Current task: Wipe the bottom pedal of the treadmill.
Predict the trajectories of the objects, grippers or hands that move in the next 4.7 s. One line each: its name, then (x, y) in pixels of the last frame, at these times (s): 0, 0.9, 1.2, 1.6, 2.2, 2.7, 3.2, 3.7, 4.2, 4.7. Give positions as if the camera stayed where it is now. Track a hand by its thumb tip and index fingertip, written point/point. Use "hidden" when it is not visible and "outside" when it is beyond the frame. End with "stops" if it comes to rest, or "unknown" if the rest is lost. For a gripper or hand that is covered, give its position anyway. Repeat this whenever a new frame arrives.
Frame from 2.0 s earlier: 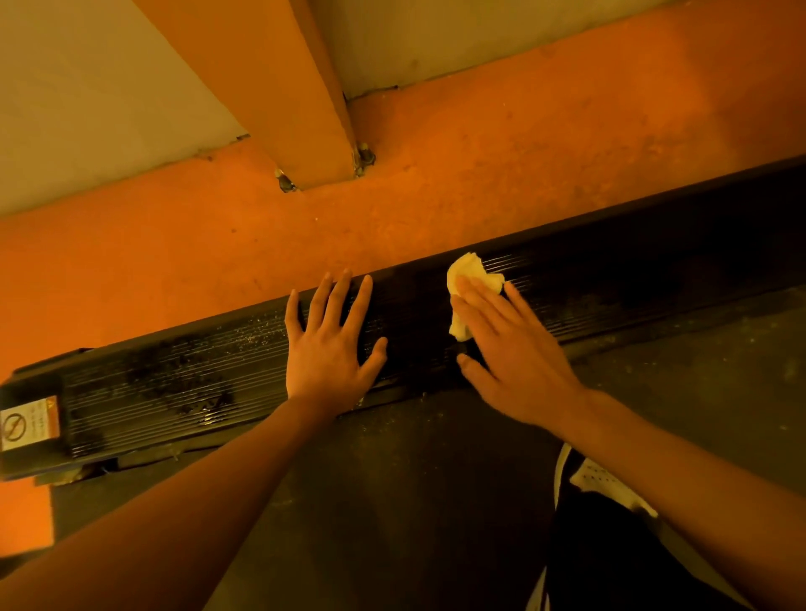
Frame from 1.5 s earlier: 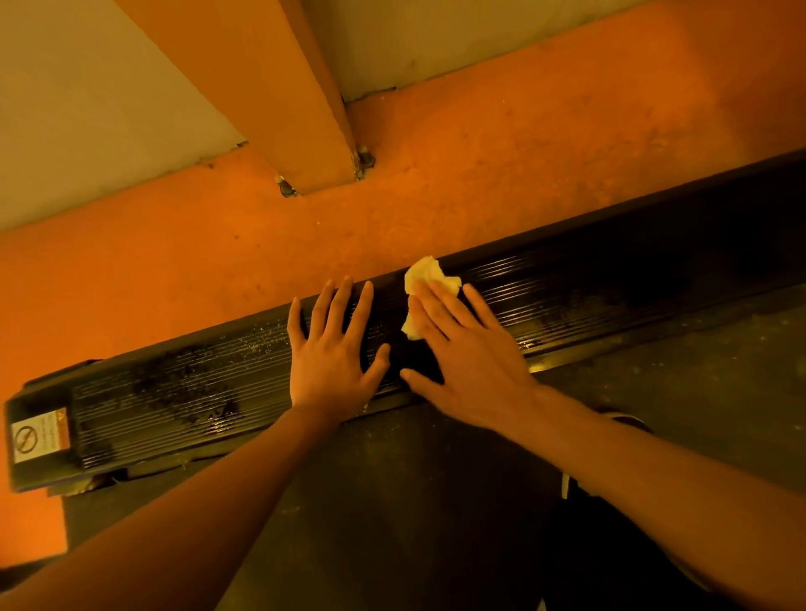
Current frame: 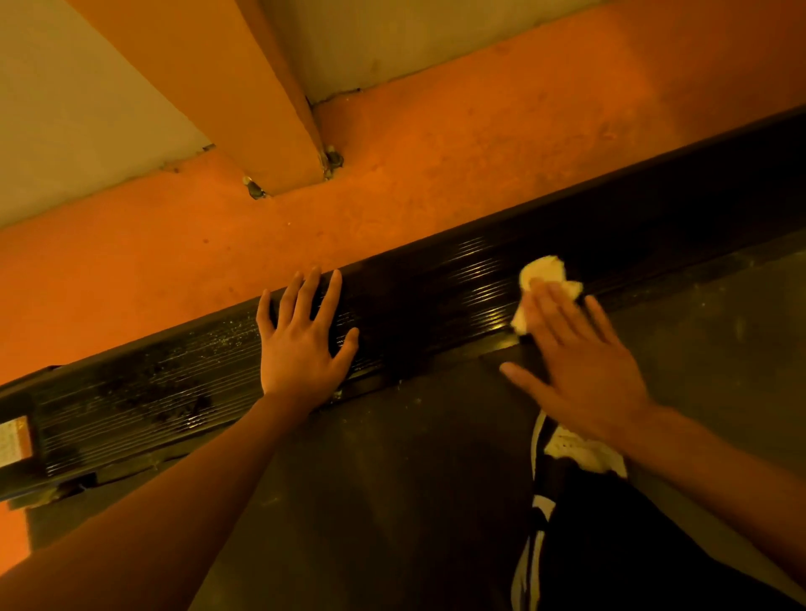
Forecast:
crumpled white wipe: (544, 290) (585, 284) (420, 322) (470, 235) (563, 193) (474, 228) (387, 251) (476, 227) (425, 257) (409, 259)
left hand: (353, 324)/(331, 272) (353, 324)/(332, 271) (352, 325)/(332, 272) (355, 324)/(333, 273) (354, 324)/(332, 274) (354, 324)/(333, 272) (356, 323)/(333, 274) (355, 325)/(333, 273) (340, 334)/(321, 280) (253, 352)/(234, 303)
right hand: (507, 359)/(530, 294) (527, 322)/(565, 272) (396, 388)/(406, 320) (416, 288)/(452, 234) (515, 220)/(548, 199) (443, 265)/(462, 226) (343, 316)/(368, 262) (423, 275)/(451, 234) (394, 313)/(407, 255) (395, 322)/(399, 270)

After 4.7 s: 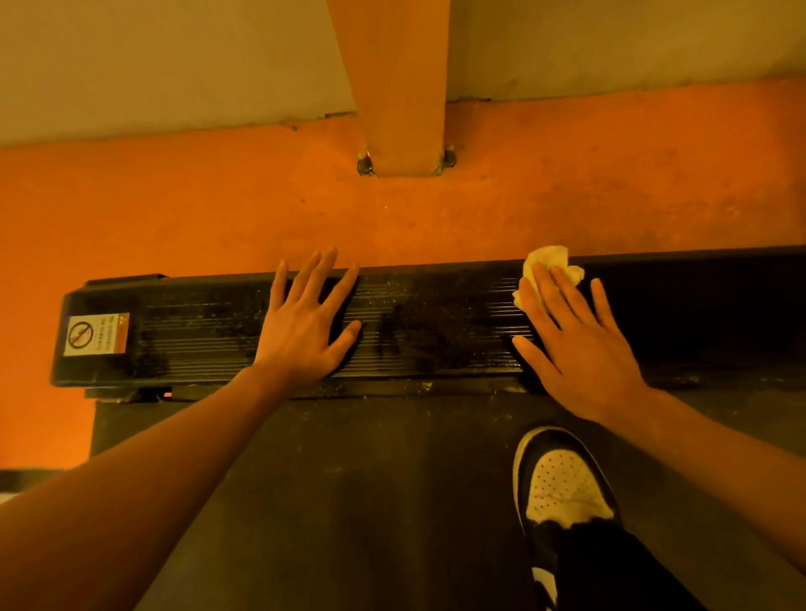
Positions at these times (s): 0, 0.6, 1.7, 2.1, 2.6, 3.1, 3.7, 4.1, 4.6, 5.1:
crumpled white wipe: (547, 273) (374, 261) (569, 252) (401, 265) (519, 264) (559, 285) (508, 301) (388, 331) (565, 333) (597, 350)
right hand: (517, 331)/(525, 282) (337, 327)/(351, 273) (522, 305)/(552, 260) (365, 321)/(384, 264) (462, 324)/(496, 271) (518, 351)/(536, 301) (487, 379)/(492, 322) (363, 422)/(370, 348) (538, 413)/(542, 348) (585, 431)/(574, 375)

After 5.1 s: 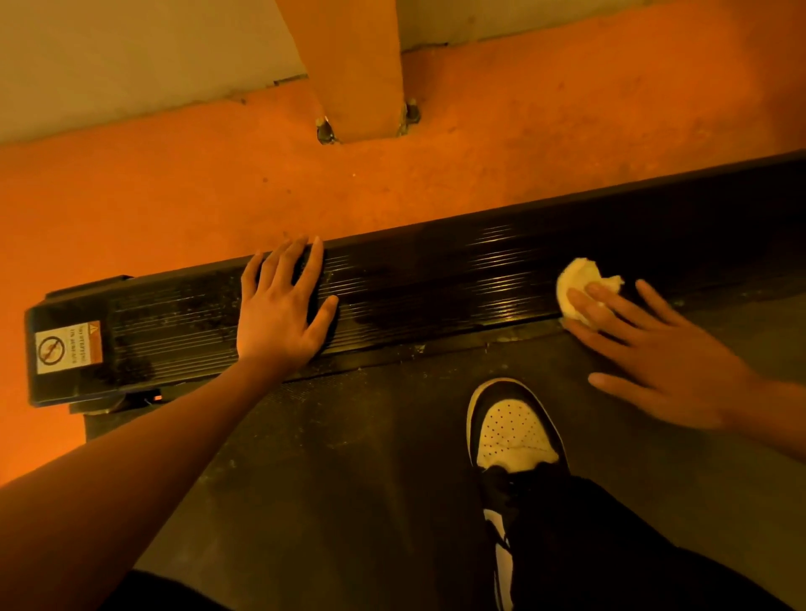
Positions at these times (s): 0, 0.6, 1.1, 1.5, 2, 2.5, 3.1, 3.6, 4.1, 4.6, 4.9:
crumpled white wipe: (584, 289) (452, 285) (368, 306) (531, 264) (580, 224) (506, 209) (387, 241) (356, 250) (321, 241) (382, 232) (220, 258)
left hand: (333, 289)/(314, 238) (333, 290)/(315, 237) (335, 291)/(316, 239) (335, 289)/(316, 239) (333, 288)/(316, 239) (334, 289)/(314, 238) (337, 294)/(319, 241) (198, 315)/(184, 264) stops
right hand: (580, 370)/(564, 317) (466, 357)/(451, 296) (379, 377)/(365, 317) (501, 333)/(510, 272) (536, 276)/(561, 229) (469, 254)/(496, 211) (348, 303)/(373, 249) (316, 308)/(347, 256) (283, 288)/(309, 244) (346, 279)/(378, 236) (178, 304)/(211, 262)

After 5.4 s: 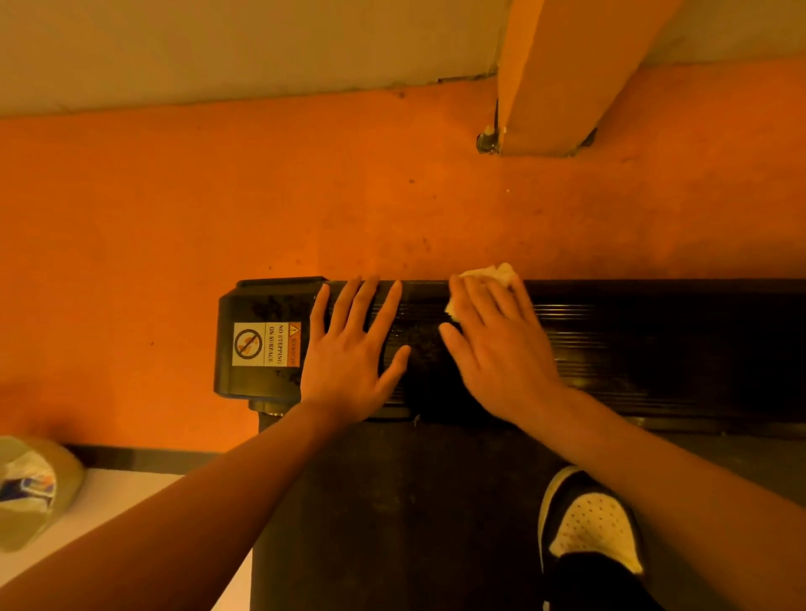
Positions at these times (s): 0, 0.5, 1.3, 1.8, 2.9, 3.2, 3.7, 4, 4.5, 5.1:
crumpled white wipe: (482, 283) (588, 286) (442, 318) (498, 310) (538, 326) (516, 367) (432, 372) (629, 372) (533, 298) (559, 290)
right hand: (445, 321)/(462, 279) (527, 340)/(562, 285) (412, 411)/(426, 325) (458, 394)/(476, 314) (485, 409)/(514, 331) (507, 454)/(504, 373) (416, 453)/(417, 376) (603, 451)/(607, 378) (504, 363)/(516, 297) (520, 342)/(544, 280)

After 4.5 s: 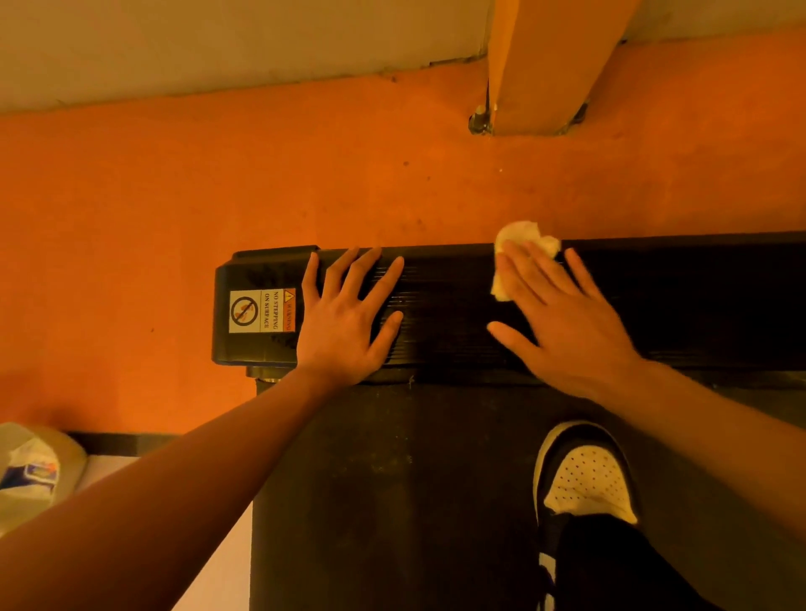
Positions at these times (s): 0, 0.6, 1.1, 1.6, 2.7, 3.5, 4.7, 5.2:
crumpled white wipe: (521, 253) (548, 246) (422, 266) (418, 265) (383, 252) (320, 259) (325, 292) (372, 308)
left hand: (398, 306)/(393, 256) (398, 306)/(393, 256) (399, 305)/(390, 256) (445, 317)/(427, 261) (442, 306)/(389, 243) (375, 309)/(325, 253) (413, 350)/(343, 284) (449, 385)/(388, 304)
right hand: (494, 316)/(506, 256) (510, 297)/(533, 240) (416, 340)/(412, 275) (466, 311)/(463, 263) (461, 313)/(448, 267) (463, 310)/(449, 266) (462, 312)/(449, 266) (459, 317)/(444, 272)

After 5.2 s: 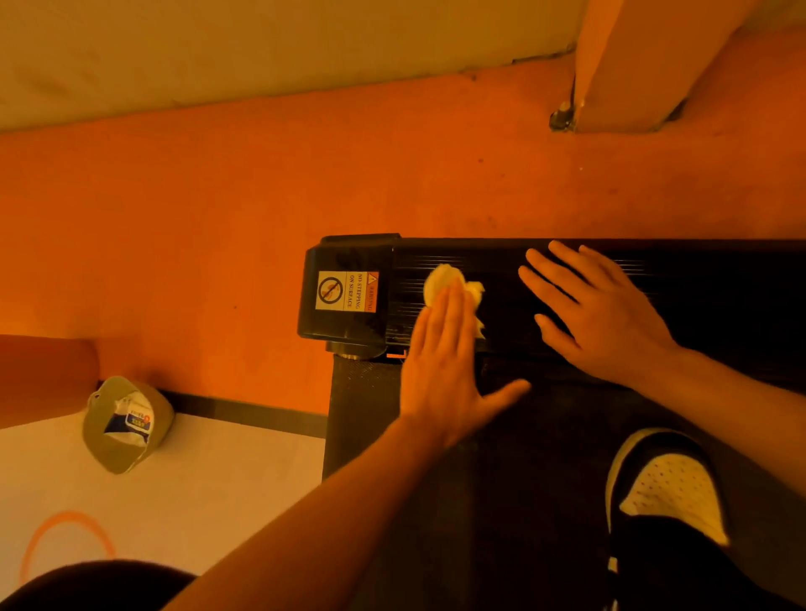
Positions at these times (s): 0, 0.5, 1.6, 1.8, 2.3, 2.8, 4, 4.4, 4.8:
crumpled white wipe: (452, 295) (494, 324) (504, 334) (403, 296) (428, 257) (470, 252) (377, 254) (357, 248) (359, 243)
left hand: (526, 376)/(468, 292) (561, 421)/(504, 322) (567, 423)/(511, 331) (482, 346)/(414, 287) (498, 324)/(446, 246) (533, 331)/(488, 246) (416, 337)/(388, 255) (394, 314)/(364, 244) (395, 298)/(368, 234)
right hand: (539, 310)/(526, 265) (541, 312)/(519, 274) (547, 309)/(520, 273) (545, 308)/(520, 272) (559, 310)/(527, 271) (557, 306)/(532, 269) (441, 294)/(424, 259) stops

